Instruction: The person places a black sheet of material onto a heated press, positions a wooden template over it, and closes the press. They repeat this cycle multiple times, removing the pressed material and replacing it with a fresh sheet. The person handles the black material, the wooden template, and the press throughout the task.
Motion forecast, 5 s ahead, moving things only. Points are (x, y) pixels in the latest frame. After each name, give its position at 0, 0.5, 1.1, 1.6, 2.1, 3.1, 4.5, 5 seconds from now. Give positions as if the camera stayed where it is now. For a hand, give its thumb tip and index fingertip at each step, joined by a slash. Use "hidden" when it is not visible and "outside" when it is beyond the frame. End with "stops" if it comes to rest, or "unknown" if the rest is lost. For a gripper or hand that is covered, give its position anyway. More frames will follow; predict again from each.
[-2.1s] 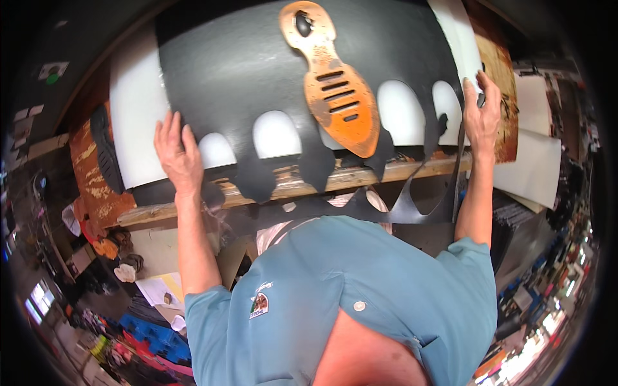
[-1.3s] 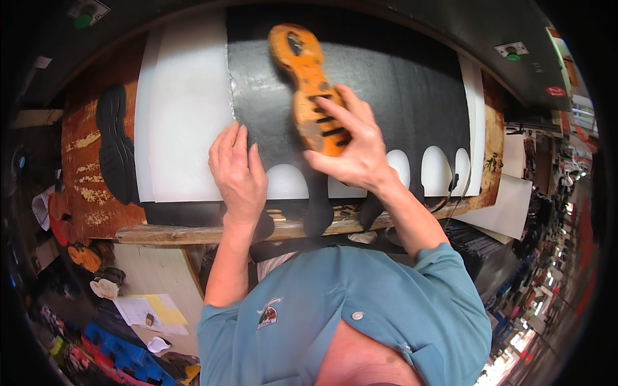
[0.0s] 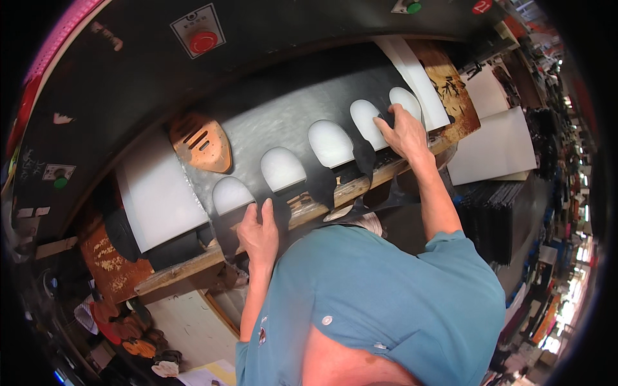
orange wooden cutting template with slots: (196, 138) (196, 138) (196, 138) (196, 138) (196, 138) (277, 211) (291, 228) (275, 227)
large black sheet with cutouts: (290, 121) (299, 125) (301, 169) (300, 174) (299, 179) (327, 241) stops
black slotted sole-shaped piece: hidden hidden hidden hidden hidden hidden (227, 261) (161, 271)
left hand: (268, 204)/(263, 217) (245, 218)/(244, 228) (232, 208)/(233, 220) (237, 201)/(234, 209) (253, 217)/(249, 225) (268, 288)/(250, 281) (218, 280)/(221, 276) (150, 295)/(151, 292)
right hand: (381, 122)/(392, 111) (380, 142)/(384, 143) (443, 68)/(435, 76) (382, 124)/(388, 128) (402, 132)/(402, 135) (290, 290)/(268, 239) (314, 284)/(292, 235) (298, 274)/(286, 245)

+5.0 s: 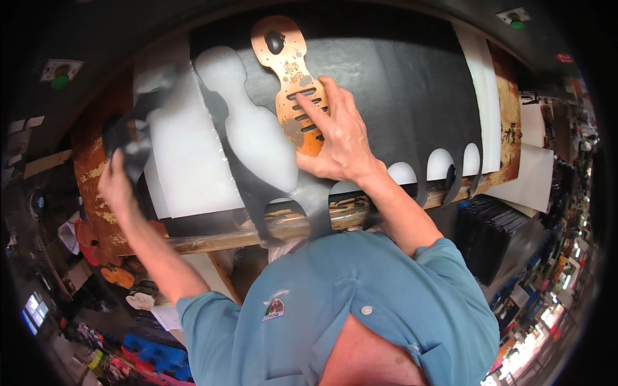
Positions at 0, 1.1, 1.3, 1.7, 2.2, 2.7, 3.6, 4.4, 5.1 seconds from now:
orange wooden cutting template with slots: (295, 87) (304, 96) (304, 96) (304, 96) (304, 96) (314, 89) (297, 111) stops
large black sheet with cutouts: (357, 111) (357, 111) (357, 111) (357, 111) (357, 111) (357, 111) (375, 136) (381, 168) (377, 156)
black slotted sole-shaped piece: (141, 130) (210, 228) (205, 221) (126, 161) (125, 165) stops
small black oval scrap: hidden (172, 182) (181, 160) (430, 65) (481, 113) stops
left hand: (117, 152)/(119, 151) (194, 257)/(205, 219) (186, 269)/(192, 234) (123, 186)/(122, 180) (226, 140)/(211, 117) (256, 134)/(241, 113) (296, 201)/(280, 196) (279, 175)/(269, 185) (277, 184)/(269, 200)
right hand: (303, 149)/(303, 100) (186, 183)/(179, 167) (209, 137)/(200, 143) (446, 57)/(430, 52) (336, 150)/(351, 89) (317, 145)/(317, 101) (315, 154)/(330, 114) (445, 153)/(456, 146) (445, 167)/(451, 156)

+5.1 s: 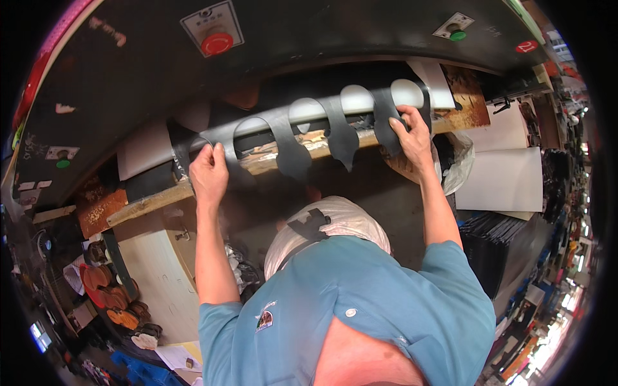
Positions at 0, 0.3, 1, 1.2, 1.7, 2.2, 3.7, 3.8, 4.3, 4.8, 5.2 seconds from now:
orange wooden cutting template with slots: (238, 94) (238, 94) (280, 45) (276, 46) (282, 45) (298, 52) (295, 49) (295, 49) (295, 49) (346, 34) (456, 51)
large black sheet with cutouts: (304, 106) (283, 89) (259, 54) stops
black slotted sole-shaped piece: hidden hidden (256, 44) (254, 39) (222, 75) (214, 78) (142, 115) (127, 119) (105, 133) (112, 124) (112, 124)
small black oval scrap: hidden hidden hidden hidden hidden hidden (301, 19) (318, 20) (411, 54) stops
left hand: (219, 144)/(214, 163) (228, 149)/(225, 160) (241, 86)/(225, 71) (285, 76)/(265, 59) (205, 109)/(210, 102) (195, 87)/(195, 90) (138, 111)/(146, 105) (120, 117)/(127, 112) (94, 125)/(85, 129) (255, 65)/(251, 50) (259, 68)/(259, 50)
right hand: (391, 120)/(396, 110) (388, 93)/(397, 78) (279, 53)/(279, 38) (280, 51)/(278, 37) (293, 47)/(282, 37) (298, 91)/(303, 54) (309, 23)/(306, 43) (328, 22)/(326, 41) (342, 65)/(360, 44) (378, 68)/(365, 50) (496, 96)/(460, 61)

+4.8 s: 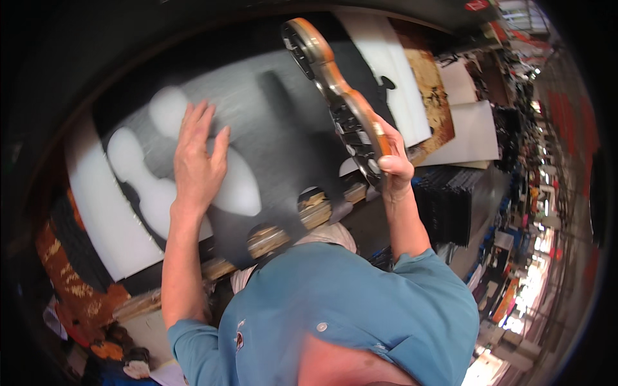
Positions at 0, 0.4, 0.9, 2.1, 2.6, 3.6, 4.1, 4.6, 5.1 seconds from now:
orange wooden cutting template with slots: (341, 101) (452, 117) (425, 102) (374, 124) (367, 129) (384, 132) (356, 102) (331, 97) (310, 85)
left hand: (221, 129)/(209, 106) (221, 124)/(217, 101) (223, 114)/(219, 95) (355, 82)/(339, 58) (343, 81)/(336, 64) (389, 33)/(385, 38) (278, 110)/(272, 87) (233, 140)/(228, 117) (200, 146)/(190, 125)
right hand: (382, 159)/(352, 103) (481, 166)/(448, 109) (445, 115)/(426, 96) (407, 182)/(368, 142) (400, 186)/(362, 148) (424, 166)/(373, 131) (355, 141)/(360, 107) (374, 99)/(384, 84) (311, 145)/(319, 96)

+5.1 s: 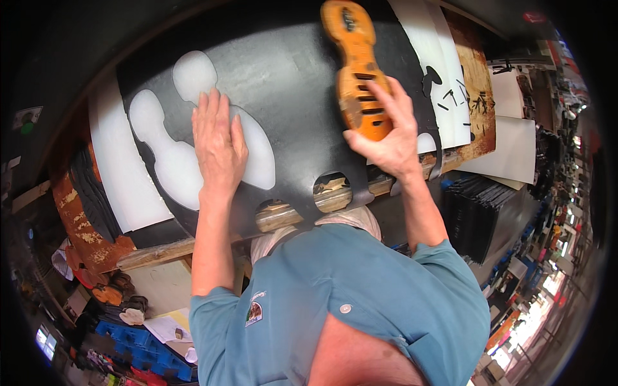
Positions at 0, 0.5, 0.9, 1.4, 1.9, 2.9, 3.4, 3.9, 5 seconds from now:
orange wooden cutting template with slots: (359, 72) (274, 81) (266, 96) (266, 96) (265, 116) (263, 153) (335, 182) (349, 188) (347, 155)
large black sheet with cutouts: (288, 111) (288, 111) (288, 111) (289, 128) (307, 141) (325, 220) stops
black slotted sole-shaped piece: hidden hidden hidden hidden hidden hidden hidden (302, 195) (115, 225)
left hand: (233, 119)/(225, 96) (232, 115)/(224, 93) (265, 193)/(268, 191) (264, 177)/(258, 188) (258, 165)/(250, 180) (261, 224)/(255, 228) (295, 211)/(280, 195) (294, 233)/(301, 225) (123, 253)/(112, 254)
right hand: (351, 136)/(368, 85) (286, 139)/(280, 93) (391, 106)/(395, 88) (480, 69)/(476, 69) (400, 132)/(400, 134) (298, 203)/(303, 165) (358, 238)/(341, 186) (376, 229)/(350, 185) (351, 204)/(353, 172)

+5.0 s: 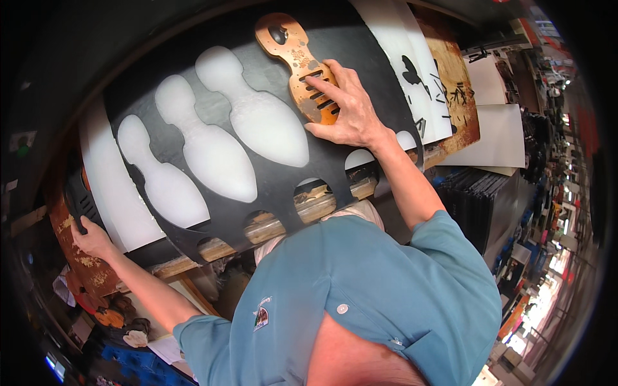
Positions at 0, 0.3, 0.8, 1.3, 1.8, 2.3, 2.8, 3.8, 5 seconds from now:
orange wooden cutting template with slots: (303, 70) (305, 89) (305, 89) (305, 89) (305, 89) (305, 89) (292, 67) (337, 56) (328, 54)
large black sheet with cutouts: (270, 130) (270, 130) (290, 148) (299, 159) (275, 153) (255, 141) (256, 119) stops
black slotted sole-shaped piece: (80, 193) (91, 216) (91, 216) (91, 216) (91, 216) (91, 216) (91, 216) (91, 216) hidden
black slotted sole-shaped piece: hidden hidden hidden hidden hidden hidden hidden (236, 102) (81, 177)
left hand: (81, 217)/(72, 220) (214, 205)/(213, 198) (284, 200)/(287, 201) (296, 184)/(290, 178) (307, 173)/(298, 174) (319, 181)/(312, 181) (275, 96)/(261, 78) (233, 130)/(233, 118) (104, 199)/(99, 194)
right hand: (314, 123)/(309, 79) (352, 113)/(355, 87) (443, 85)/(441, 81) (416, 127)/(414, 127) (405, 126)/(402, 122) (410, 117)/(412, 107) (312, 118)/(299, 71) (369, 83)/(337, 51) (362, 80)/(359, 64)

